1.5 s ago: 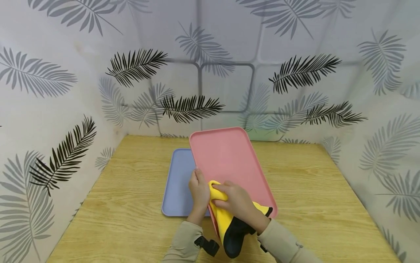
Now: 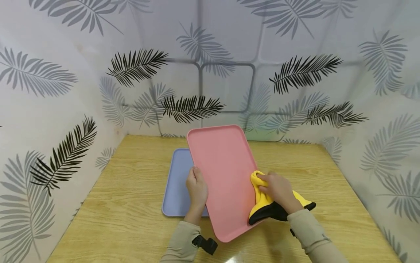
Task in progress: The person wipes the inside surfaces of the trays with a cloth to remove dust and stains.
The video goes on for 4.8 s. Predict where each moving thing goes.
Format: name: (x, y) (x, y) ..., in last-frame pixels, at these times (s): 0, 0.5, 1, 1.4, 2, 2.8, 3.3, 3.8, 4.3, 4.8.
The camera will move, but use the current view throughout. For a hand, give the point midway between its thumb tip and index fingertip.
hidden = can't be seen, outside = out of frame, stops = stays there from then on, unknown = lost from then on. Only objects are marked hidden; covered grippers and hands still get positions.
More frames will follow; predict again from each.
yellow and black cloth: (274, 199) (261, 208) (244, 215) (232, 222) (234, 223) (264, 209) (272, 210) (260, 220) (242, 227) (234, 231)
right hand: (256, 178) (245, 186) (229, 190) (214, 197) (217, 196) (247, 183) (253, 186) (241, 192) (222, 202) (214, 209)

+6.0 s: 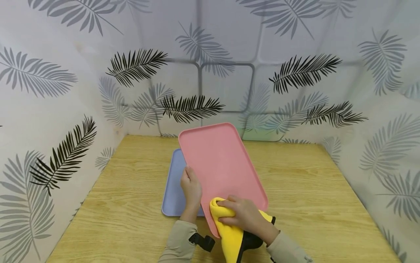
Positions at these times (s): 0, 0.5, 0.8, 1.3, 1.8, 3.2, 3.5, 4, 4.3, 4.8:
pink tray: (222, 174) (220, 174) (220, 174) (218, 174) (218, 175) (228, 173) stops
yellow and black cloth: (237, 229) (243, 226) (247, 226) (256, 224) (266, 222) (273, 220) (273, 221) (276, 223) stops
left hand: (194, 168) (193, 168) (193, 167) (193, 166) (193, 166) (206, 153) (211, 150) stops
right hand: (218, 206) (225, 203) (229, 201) (237, 198) (245, 195) (257, 190) (257, 190) stops

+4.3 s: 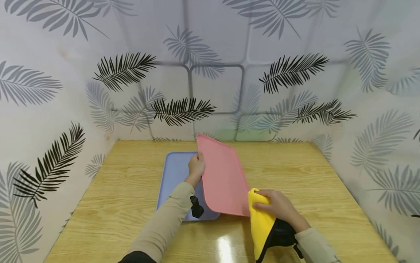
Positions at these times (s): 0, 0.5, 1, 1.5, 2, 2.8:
pink tray: (223, 175) (223, 176) (223, 177) (227, 179) (236, 180) (245, 180)
left hand: (204, 154) (203, 155) (202, 156) (205, 159) (214, 162) (221, 161)

